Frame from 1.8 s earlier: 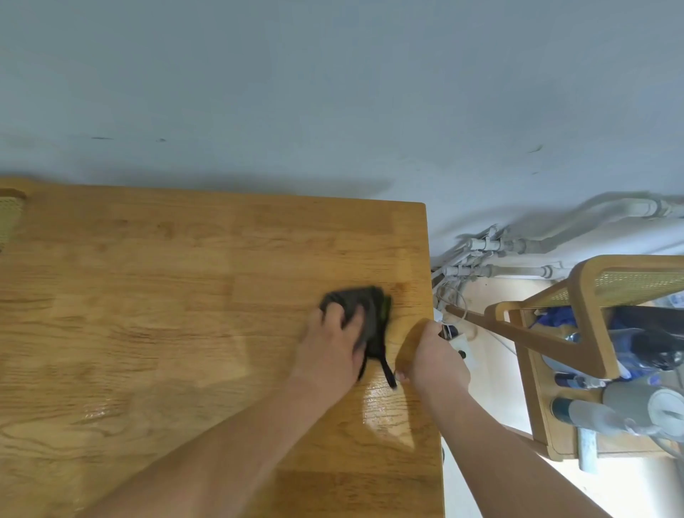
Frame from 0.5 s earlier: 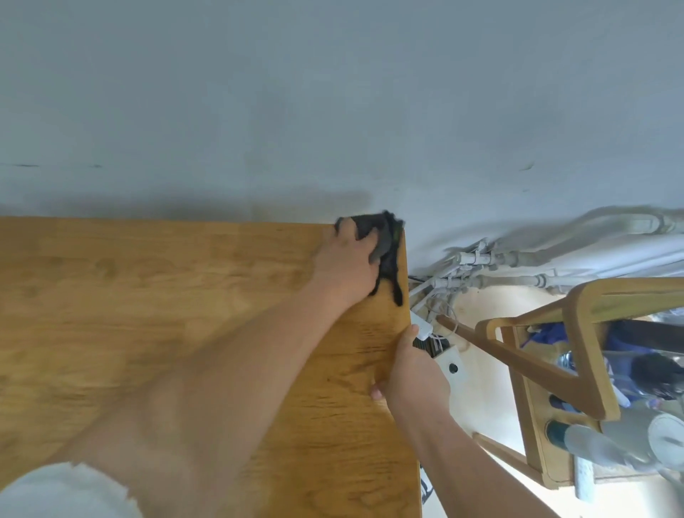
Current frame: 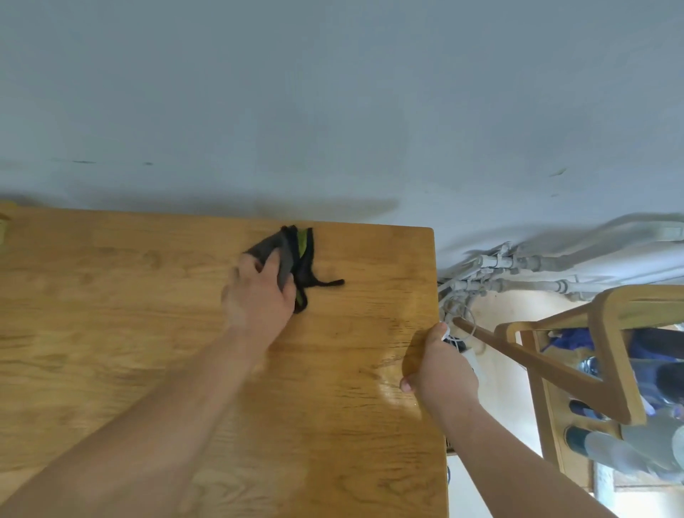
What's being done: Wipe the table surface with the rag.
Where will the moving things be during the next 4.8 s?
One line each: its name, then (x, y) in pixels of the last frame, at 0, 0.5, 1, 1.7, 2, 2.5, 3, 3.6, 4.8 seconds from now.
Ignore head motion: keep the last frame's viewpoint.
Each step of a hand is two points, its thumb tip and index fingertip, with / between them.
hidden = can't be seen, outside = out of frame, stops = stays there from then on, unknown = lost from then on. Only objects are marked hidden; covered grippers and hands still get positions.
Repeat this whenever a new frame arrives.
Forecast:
dark gray and green rag: (283, 262) (337, 285) (390, 340) (418, 458) outside outside outside (354, 467) outside
left hand: (288, 276)/(272, 253) (327, 298)/(330, 265) (387, 360)/(396, 322) (417, 484)/(418, 436) outside outside outside outside/(361, 457) outside
right hand: (408, 380)/(451, 315) (412, 385)/(449, 317) (412, 387)/(448, 319) outside outside outside outside outside outside

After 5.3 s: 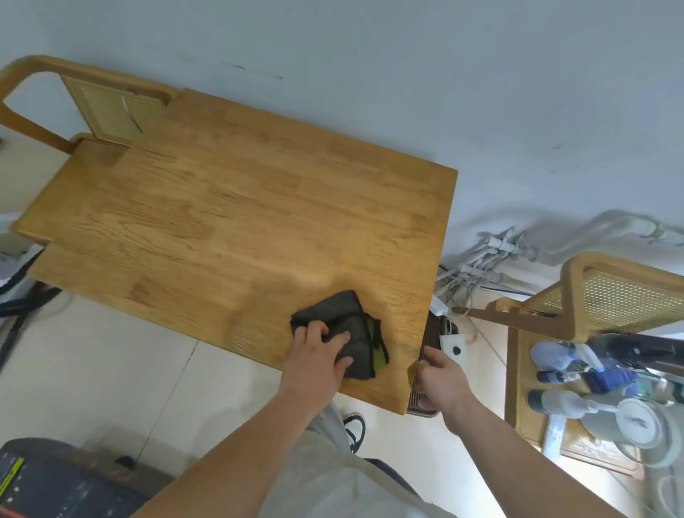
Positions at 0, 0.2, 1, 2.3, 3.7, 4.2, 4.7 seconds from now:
dark gray and green rag: (344, 332) (395, 363) (393, 221) (387, 157) (380, 332) (328, 351) (196, 284)
left hand: (347, 355)/(344, 332) (395, 389)/(399, 367) (400, 239)/(401, 220) (383, 165)/(388, 156) (374, 357)/(386, 334) (330, 374)/(336, 346) (211, 303)/(201, 279)
right hand: (419, 366)/(416, 350) (436, 366)/(425, 366) (447, 259)/(452, 253) (434, 223)/(443, 227) (432, 354)/(423, 369) (366, 348)/(356, 354) (279, 314)/(267, 324)

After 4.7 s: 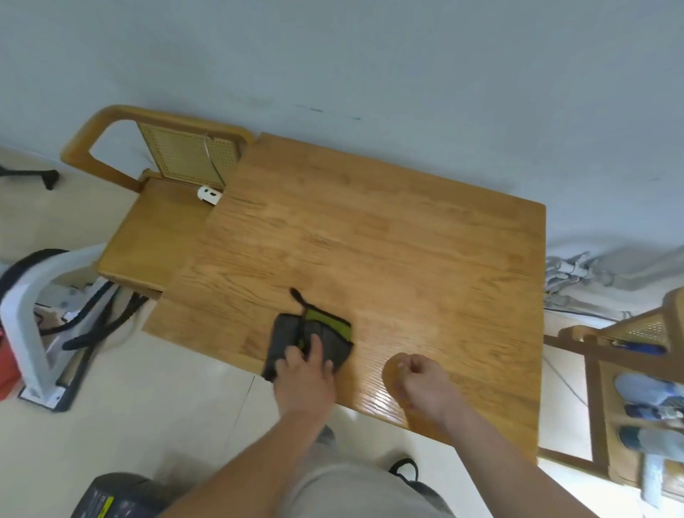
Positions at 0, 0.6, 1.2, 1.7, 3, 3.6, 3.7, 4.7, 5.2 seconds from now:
dark gray and green rag: (310, 339) (326, 305) (427, 311) (394, 319) (403, 231) (422, 209) (411, 229) (365, 201) (355, 173)
left hand: (328, 359)/(312, 332) (341, 329)/(334, 300) (354, 301)/(365, 291) (356, 289)/(361, 275) (355, 265)/(364, 217) (357, 265)/(366, 216) (356, 266)/(365, 216) (298, 205)/(304, 181) (264, 201)/(267, 161)
right hand: (407, 374)/(397, 386) (371, 332)/(368, 328) (411, 333)/(419, 312) (384, 351)/(381, 331) (400, 253)/(389, 238) (402, 223)/(411, 206) (394, 249)/(400, 230) (341, 209)/(360, 193) (336, 183)/(351, 170)

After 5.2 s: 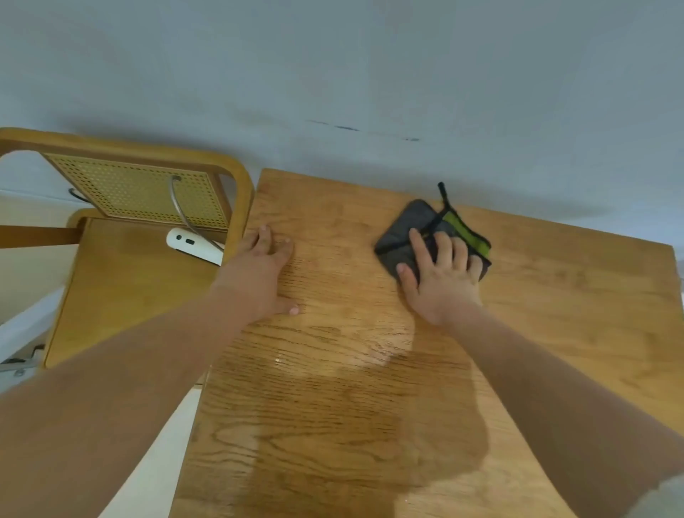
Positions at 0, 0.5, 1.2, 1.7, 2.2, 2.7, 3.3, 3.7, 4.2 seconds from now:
dark gray and green rag: (431, 241) (350, 254) (294, 190) (251, 317) (441, 392) (416, 481) (217, 443) (313, 517) outside
left hand: (301, 307)/(289, 232) (302, 302)/(289, 228) (295, 306)/(254, 239) (182, 378)/(181, 332) (316, 472)/(312, 415) (302, 502)/(307, 446) (120, 515)/(133, 463) outside/(254, 491) outside
right hand: (406, 263)/(419, 230) (324, 285)/(336, 250) (268, 208)/(276, 176) (228, 361)/(229, 316) (414, 423)/(421, 373) (371, 505)/(398, 453) (171, 494)/(193, 436) outside/(298, 515) outside

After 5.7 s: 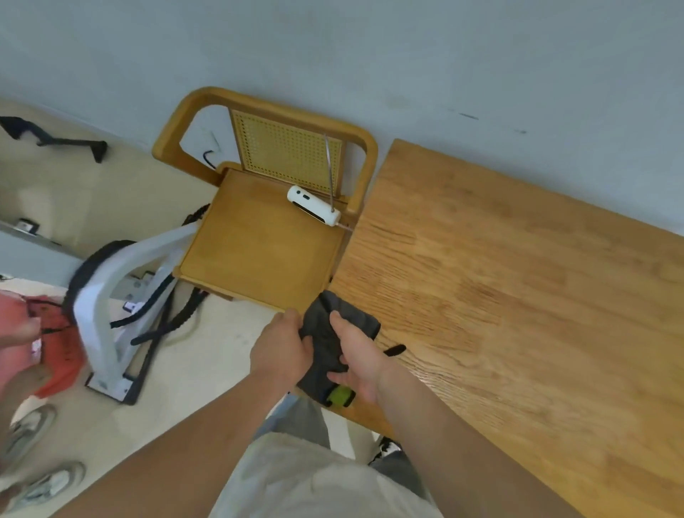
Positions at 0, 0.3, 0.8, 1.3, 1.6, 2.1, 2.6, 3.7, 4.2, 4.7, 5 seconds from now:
dark gray and green rag: (333, 346) (324, 319) (339, 282) (314, 340) (348, 264) (358, 241) (387, 175) (405, 140) (395, 170) (423, 150) (486, 178)
left hand: (306, 333)/(299, 330) (331, 344)/(310, 319) (339, 284)/(326, 277) (312, 342)/(306, 342) (346, 268)/(327, 259) (359, 245)/(343, 231) (387, 177)/(374, 183) (395, 164)/(399, 139) (386, 192)/(393, 167) (433, 156)/(433, 139) (498, 205)/(496, 179)
right hand: (329, 303)/(332, 317) (349, 287)/(347, 302) (372, 286)/(371, 292) (359, 286)/(360, 285) (397, 265)/(407, 251) (429, 223)/(447, 175) (434, 224)/(450, 169) (432, 224)/(449, 171) (433, 226)/(449, 172) (430, 208)/(453, 168) (551, 215)/(552, 204)

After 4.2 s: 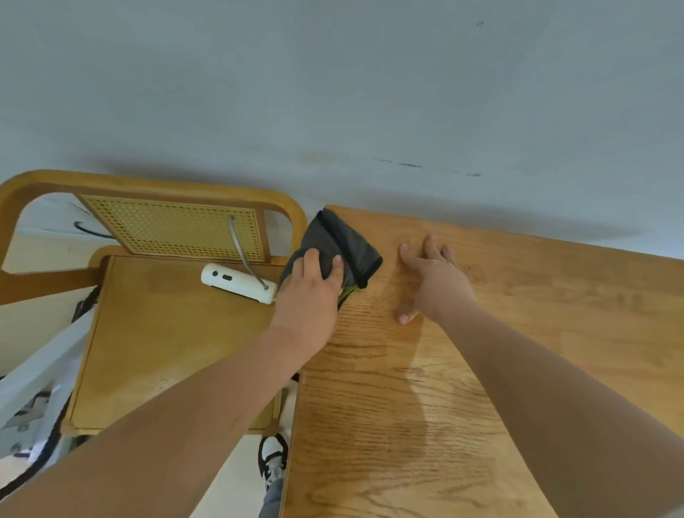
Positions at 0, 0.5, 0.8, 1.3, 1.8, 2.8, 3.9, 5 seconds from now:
dark gray and green rag: (336, 256) (365, 217) (451, 247) (402, 221) (521, 231) (501, 229) (624, 250) outside
left hand: (332, 289)/(332, 252) (379, 225)/(373, 198) (471, 277)/(462, 243) (419, 236)/(409, 210) (537, 231)/(514, 240) (534, 234)/(505, 227) (641, 247)/(612, 252) outside
right hand: (402, 323)/(403, 241) (397, 312)/(409, 243) (534, 281)/(528, 260) (519, 309)/(516, 257) (516, 308)/(513, 261) (661, 333)/(663, 268) (671, 339)/outside outside

